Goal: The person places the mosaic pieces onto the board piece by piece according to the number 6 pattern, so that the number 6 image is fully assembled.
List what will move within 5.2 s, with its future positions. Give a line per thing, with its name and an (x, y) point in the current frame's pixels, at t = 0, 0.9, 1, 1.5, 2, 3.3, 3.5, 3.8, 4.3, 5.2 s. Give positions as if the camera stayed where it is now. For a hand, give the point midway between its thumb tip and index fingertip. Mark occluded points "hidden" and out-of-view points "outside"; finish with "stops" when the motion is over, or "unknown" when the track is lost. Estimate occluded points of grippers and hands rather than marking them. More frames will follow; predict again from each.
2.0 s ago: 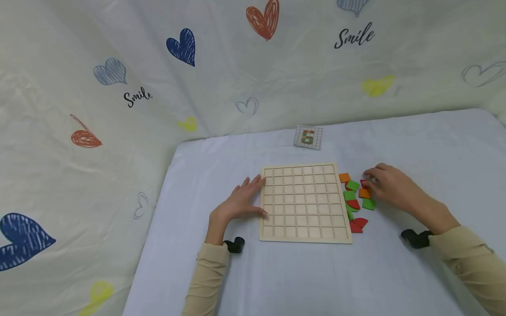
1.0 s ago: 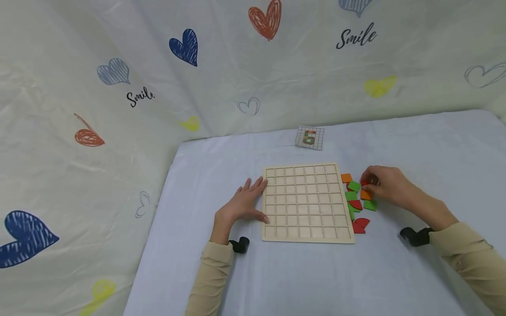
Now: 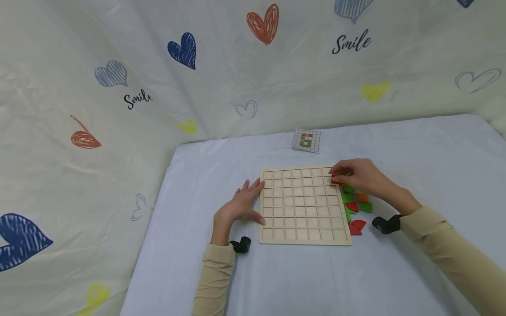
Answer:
red quarter-circle tile: (335, 180) (309, 180) stops
orange square tile: hidden hidden hidden hidden hidden (342, 179) (343, 179) (343, 178) (340, 178) (317, 175)
right hand: (339, 178) (313, 177) (311, 178) (309, 179) (318, 176) (349, 180) (348, 181) (347, 179) (345, 175) (325, 176)

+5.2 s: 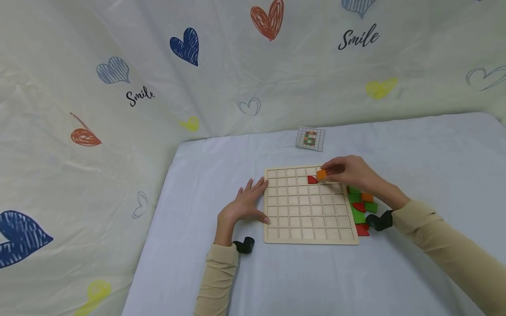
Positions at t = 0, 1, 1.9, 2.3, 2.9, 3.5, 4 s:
orange square tile: (321, 175) (301, 179) stops
right hand: (330, 175) (310, 180) (318, 179) (331, 181) (351, 186) (359, 189) (363, 193)

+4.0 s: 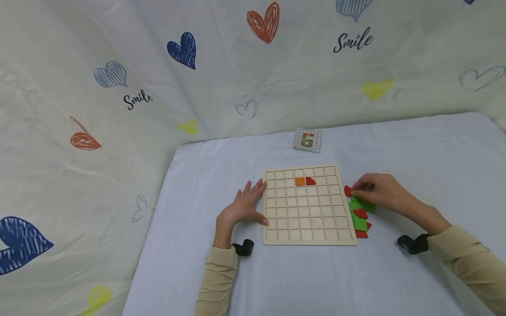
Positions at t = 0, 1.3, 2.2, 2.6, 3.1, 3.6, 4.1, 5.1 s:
red quarter-circle tile: (348, 190) (346, 186) (325, 185) (313, 182) (297, 181) (291, 183) stops
right hand: (360, 193) (349, 186) (330, 185) (318, 181) (303, 179) (296, 180) (295, 180) (307, 179)

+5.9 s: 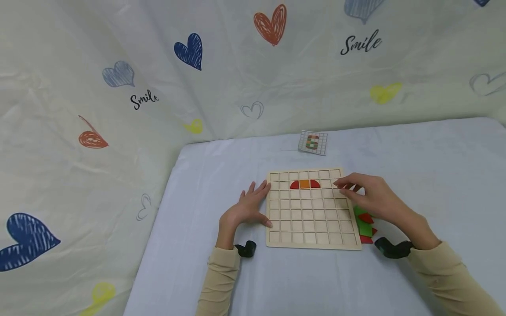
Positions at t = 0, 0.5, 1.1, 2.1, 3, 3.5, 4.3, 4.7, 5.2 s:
green square tile: (361, 202) (361, 202) (362, 201) (364, 195) (355, 192) (341, 189) (314, 189) (302, 190) (294, 192)
right hand: (346, 191) (363, 196) (369, 203) (367, 197) (362, 193) (349, 192) (321, 191) (309, 193) (300, 194)

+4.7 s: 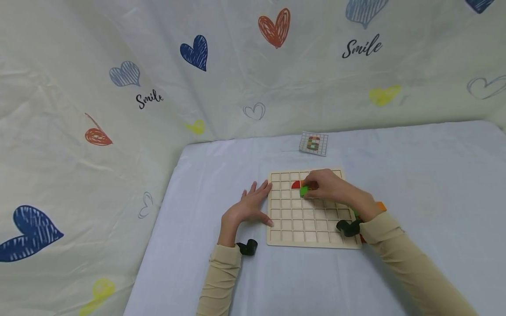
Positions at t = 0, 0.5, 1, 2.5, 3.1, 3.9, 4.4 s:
right hand: (310, 193) (301, 194) (301, 194) (356, 207) (369, 213) (391, 211) (393, 208)

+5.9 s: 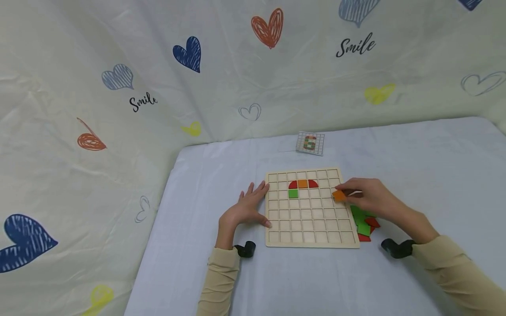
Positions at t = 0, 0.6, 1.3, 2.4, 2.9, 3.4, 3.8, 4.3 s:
orange square tile: (339, 196) (319, 198) (299, 202) (294, 203) stops
right hand: (346, 197) (326, 200) (306, 203) (311, 204) (336, 205) (360, 210) (369, 212) (374, 213)

